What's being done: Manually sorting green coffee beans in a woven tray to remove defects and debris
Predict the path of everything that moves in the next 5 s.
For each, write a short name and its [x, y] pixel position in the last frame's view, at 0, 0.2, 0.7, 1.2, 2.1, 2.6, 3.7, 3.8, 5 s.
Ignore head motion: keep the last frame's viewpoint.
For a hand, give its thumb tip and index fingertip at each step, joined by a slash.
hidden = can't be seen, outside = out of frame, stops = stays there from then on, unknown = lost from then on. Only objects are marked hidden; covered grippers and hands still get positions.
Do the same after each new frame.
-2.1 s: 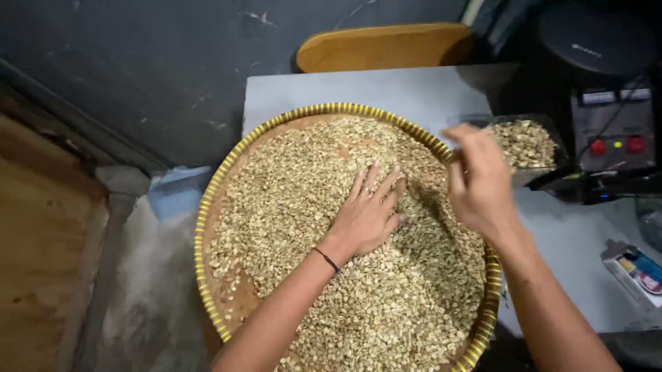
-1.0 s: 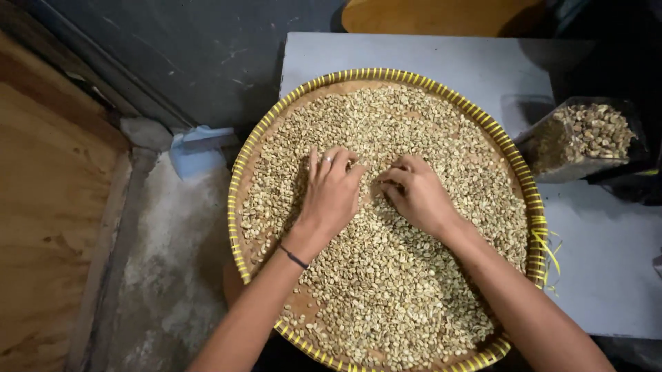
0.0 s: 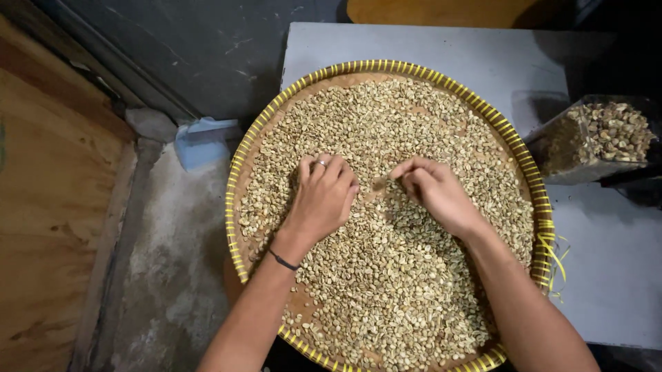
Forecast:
pile of green coffee beans: [385, 219] [384, 219] [386, 220] [384, 218] [384, 216] [385, 217] [385, 209] stops
left hand: [353, 189]/[352, 192] [348, 169]/[353, 172] [352, 178]/[362, 178] [367, 192]/[363, 193] [373, 145]/[375, 147] [373, 145]/[370, 148] [388, 162]/[395, 161] [397, 168]/[403, 168] [413, 175]/[407, 177]
right hand: [411, 180]/[393, 180] [391, 205]/[379, 202] [381, 212]/[381, 214] [433, 165]/[434, 154] [422, 160]/[420, 158] [401, 122]/[398, 118] [426, 191]/[425, 187] [432, 181]/[425, 182] [455, 166]/[439, 170]

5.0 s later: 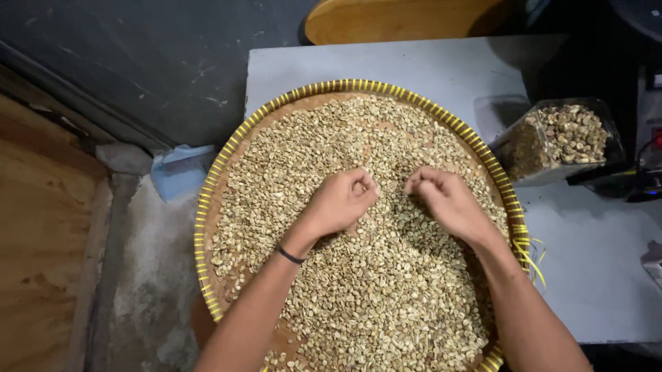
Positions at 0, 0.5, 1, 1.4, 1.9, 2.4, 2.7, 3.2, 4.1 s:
left hand: [378, 201]/[373, 203] [362, 209]/[367, 208] [365, 202]/[360, 206] [355, 170]/[357, 176] [362, 205]/[363, 206] [359, 198]/[363, 190] [364, 201]/[362, 201] [338, 161]/[345, 168] [354, 184]/[358, 186]
right hand: [419, 186]/[405, 191] [414, 195]/[408, 195] [396, 200]/[387, 193] [396, 186]/[398, 189] [383, 203]/[377, 192] [410, 182]/[413, 190] [405, 187]/[416, 189] [377, 205]/[375, 202] [372, 205]/[367, 197]

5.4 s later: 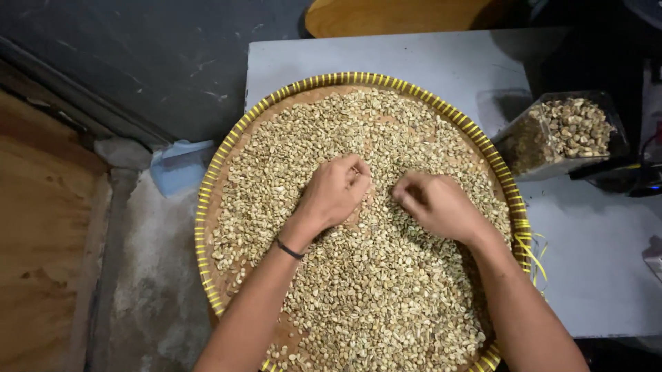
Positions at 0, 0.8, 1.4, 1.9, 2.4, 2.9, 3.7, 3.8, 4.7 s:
left hand: [364, 181]/[366, 183] [383, 212]/[380, 211] [395, 210]/[396, 211] [374, 176]/[373, 193] [376, 204]/[378, 199] [372, 200]/[369, 202] [379, 196]/[377, 196] [385, 203]/[386, 199] [374, 198]/[370, 176]
right hand: [401, 198]/[395, 199] [409, 207]/[403, 208] [435, 181]/[419, 190] [410, 192]/[409, 199] [420, 187]/[413, 191] [418, 192]/[414, 198] [414, 200]/[412, 202] [411, 219]/[410, 210] [424, 186]/[423, 185]

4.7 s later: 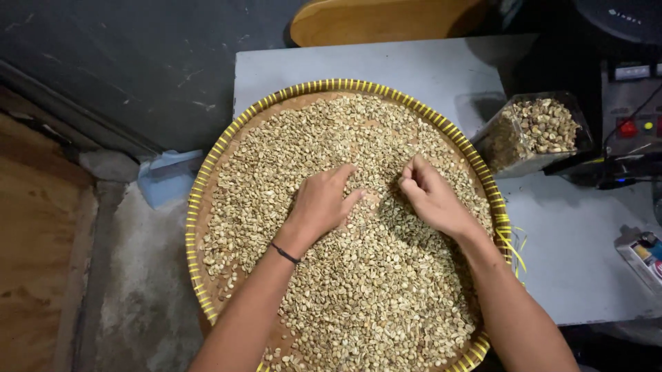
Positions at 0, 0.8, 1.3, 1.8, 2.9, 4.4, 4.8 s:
pile of green coffee beans: [345, 230] [349, 235] [357, 243] [358, 251] [375, 257] [353, 250] [352, 247]
left hand: [358, 198]/[354, 178] [364, 216]/[366, 196] [366, 221]/[362, 216] [360, 235]/[353, 232] [442, 225]/[434, 182] [359, 233]/[360, 225] [339, 225]/[341, 222]
right hand: [405, 185]/[404, 184] [385, 189]/[387, 196] [393, 186]/[383, 188] [383, 215]/[385, 219] [418, 186]/[422, 214] [375, 234]/[373, 228] [369, 216]/[365, 214]

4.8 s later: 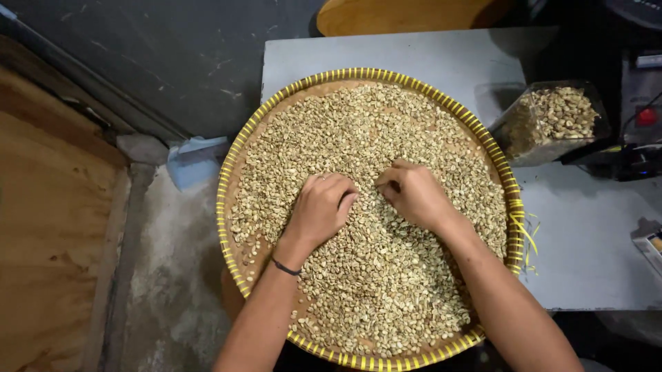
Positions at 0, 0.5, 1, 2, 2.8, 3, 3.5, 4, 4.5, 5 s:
left hand: [356, 198]/[358, 196] [359, 205]/[361, 203] [324, 169]/[324, 162] [334, 190]/[334, 187] [315, 172]/[324, 176] [329, 191]/[333, 188] [341, 196]/[344, 194] [349, 195]/[357, 196] [365, 212]/[365, 211] [343, 173]/[344, 183]
right hand: [384, 192]/[381, 191] [387, 196]/[390, 189] [386, 194]/[390, 190] [382, 202]/[377, 196] [370, 193]/[373, 189] [378, 190]/[381, 187] [396, 175]/[380, 178] [385, 205]/[385, 207] [398, 209]/[388, 206] [390, 212]/[389, 212]

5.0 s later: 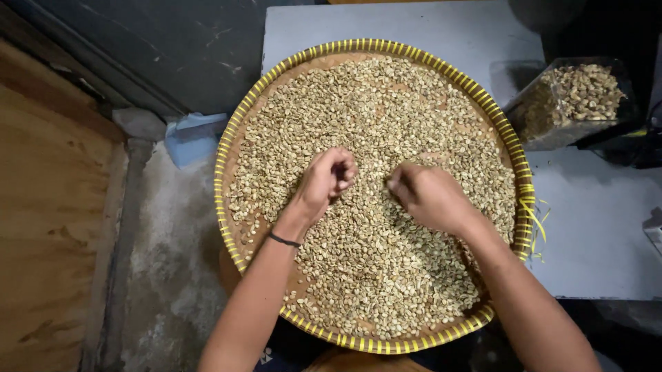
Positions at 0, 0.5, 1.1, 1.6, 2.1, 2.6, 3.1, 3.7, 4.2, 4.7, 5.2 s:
left hand: [346, 154]/[347, 164] [379, 198]/[382, 198] [380, 204]/[386, 200] [383, 197]/[384, 199] [388, 200]/[398, 194] [383, 192]/[387, 190] [399, 213]/[403, 215] [366, 175]/[370, 169] [424, 230]/[431, 231] [339, 131]/[351, 126] [321, 131]/[329, 124]
right hand: [394, 196]/[393, 196] [420, 171]/[410, 176] [402, 186]/[397, 189] [433, 186]/[422, 192] [422, 182]/[420, 180] [436, 204]/[426, 208] [443, 184]/[440, 184] [393, 184]/[389, 173] [440, 139]/[437, 137] [422, 169]/[411, 176] [384, 152]/[378, 142]

